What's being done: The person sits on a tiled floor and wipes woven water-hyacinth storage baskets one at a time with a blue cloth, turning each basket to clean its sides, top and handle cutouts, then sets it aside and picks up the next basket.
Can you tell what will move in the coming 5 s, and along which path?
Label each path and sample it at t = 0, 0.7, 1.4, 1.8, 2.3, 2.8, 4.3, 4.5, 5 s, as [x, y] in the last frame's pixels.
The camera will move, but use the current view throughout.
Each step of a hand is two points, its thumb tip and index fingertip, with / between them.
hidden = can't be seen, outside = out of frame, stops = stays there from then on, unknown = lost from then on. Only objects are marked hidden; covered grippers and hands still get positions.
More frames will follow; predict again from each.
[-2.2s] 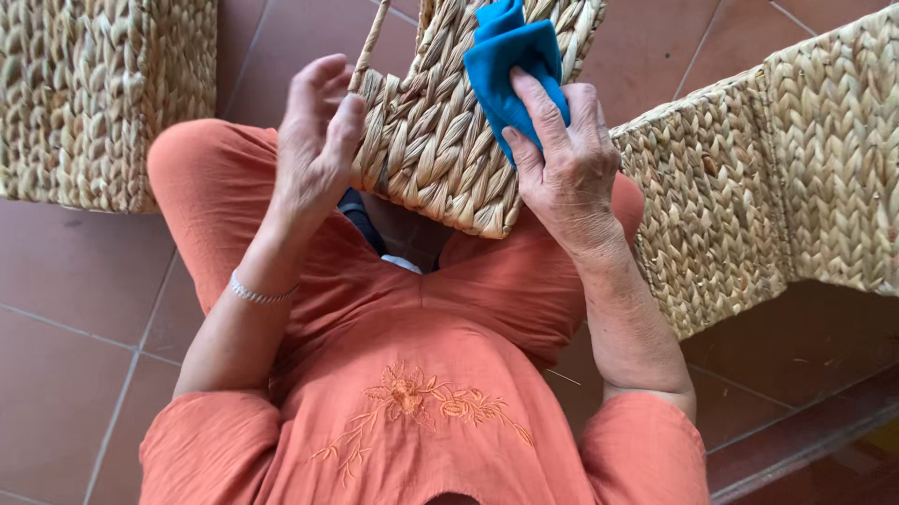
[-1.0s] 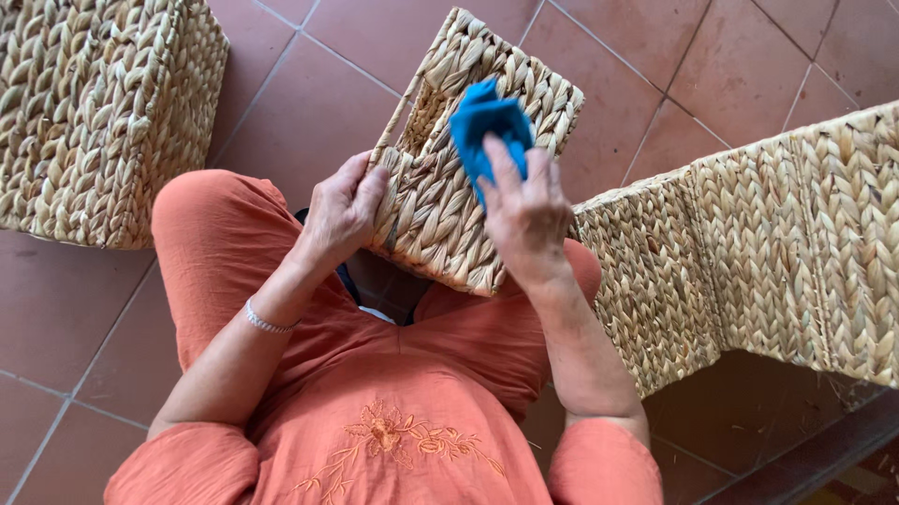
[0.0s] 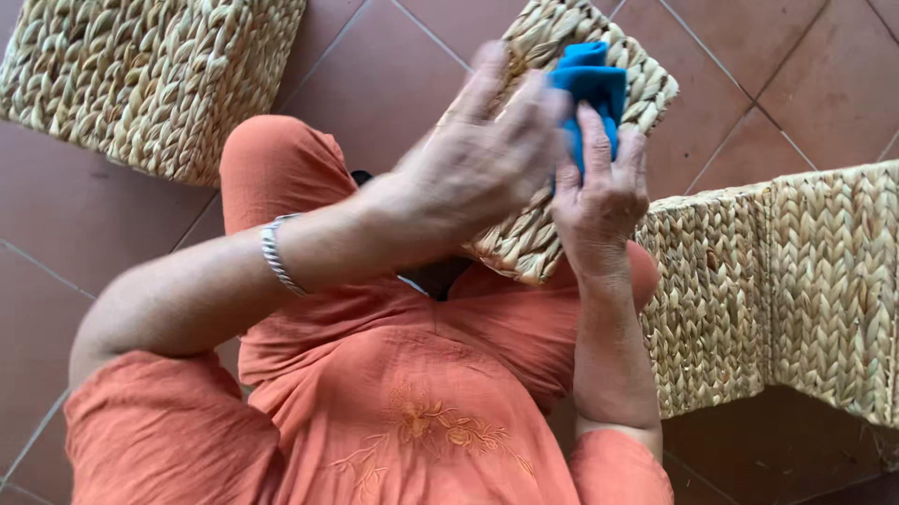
woven water-hyacinth basket: [548, 140] [539, 135] [523, 141] [534, 128] [515, 150] [543, 129] [502, 144] [490, 154] [506, 135]
blue cloth: [589, 98] [532, 138] [619, 32] [503, 223] [693, 83] [749, 90] [452, 167] [575, 78] [404, 211]
left hand: [542, 199]/[578, 127] [469, 138]/[460, 112] [446, 124]/[455, 125] [452, 120]/[455, 120] [429, 153]/[431, 142] [425, 123]/[430, 120] [394, 146]/[383, 165] [391, 148]/[380, 173] [386, 134]/[381, 160]
right hand: [563, 151]/[593, 117] [526, 183]/[529, 147] [590, 78]/[616, 29] [504, 264]/[510, 234] [682, 79]/[713, 51] [751, 115]/[783, 69] [475, 194]/[455, 174] [571, 90]/[582, 55] [429, 242]/[403, 218]

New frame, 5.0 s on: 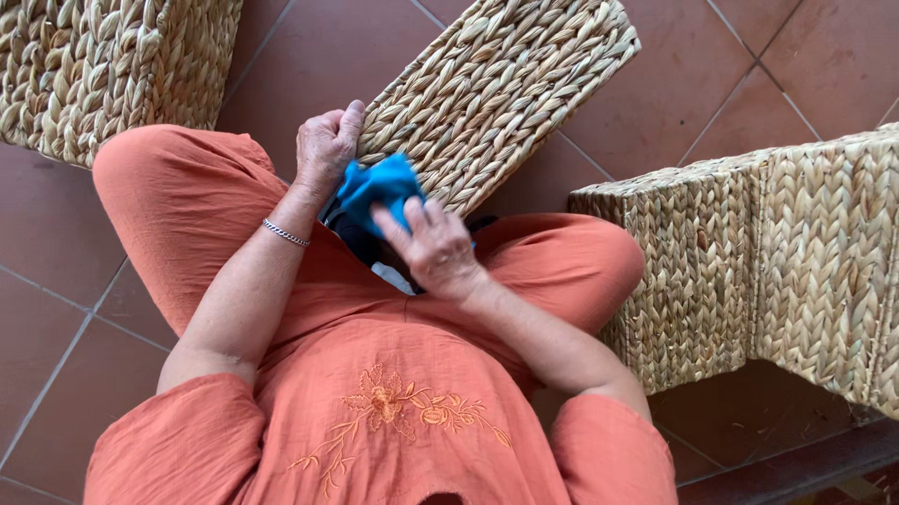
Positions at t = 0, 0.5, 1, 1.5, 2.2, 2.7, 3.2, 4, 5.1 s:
woven water-hyacinth basket: [492, 101] [473, 107] [485, 82] [468, 87] [463, 82] [470, 67] [457, 86] [472, 120] [476, 112]
blue cloth: [379, 194] outside [366, 196] [573, 11] outside [373, 110] outside [581, 29] [655, 3]
left hand: [359, 103]/[357, 131] [358, 106]/[356, 122] [357, 95]/[360, 131] [355, 93]/[359, 123] [354, 51]/[356, 84] [352, 44]/[361, 75] [354, 47]/[358, 78] [350, 110]/[350, 133] [345, 122]/[351, 131]
right hand: [409, 226]/[379, 201] [581, 5]/outside [397, 224]/[364, 206] [557, 51]/[569, 8] outside [406, 143]/[376, 113] outside [581, 48]/[584, 13] [633, 20]/outside

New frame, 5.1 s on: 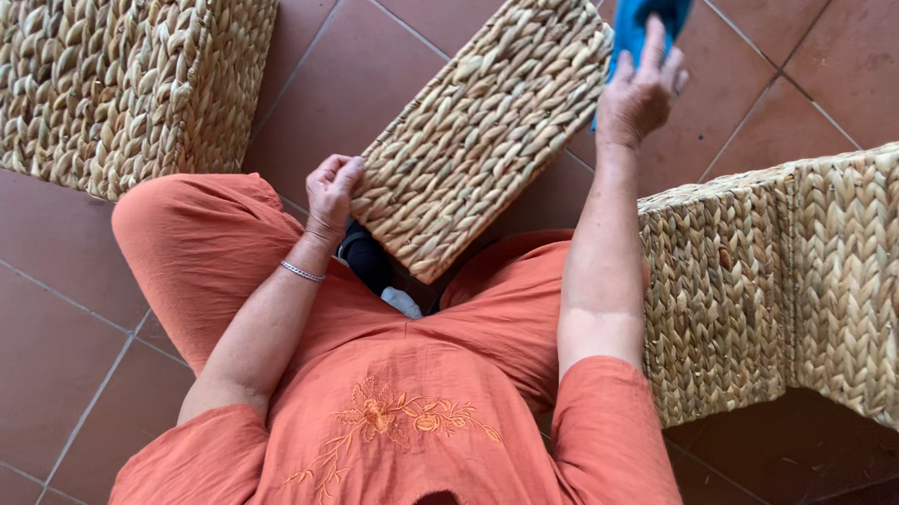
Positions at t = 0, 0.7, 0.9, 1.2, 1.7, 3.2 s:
woven water-hyacinth basket: [480, 137] [438, 95] [405, 114] [382, 155] [374, 135] [375, 117]
blue cloth: [646, 28] [622, 96] [599, 95] [564, 65] [450, 104] [536, 73]
left hand: [359, 152]/[365, 159] [272, 83]/[311, 83] [239, 99]/[290, 92] [224, 135]/[262, 125] [186, 69]/[225, 64] [238, 119]/[224, 109]
right hand: [626, 45]/[662, 2] [623, 78]/[650, 55] [597, 78]/[623, 55] [555, 66]/[576, 28] [447, 141]/[450, 97] [520, 91]/[541, 54]

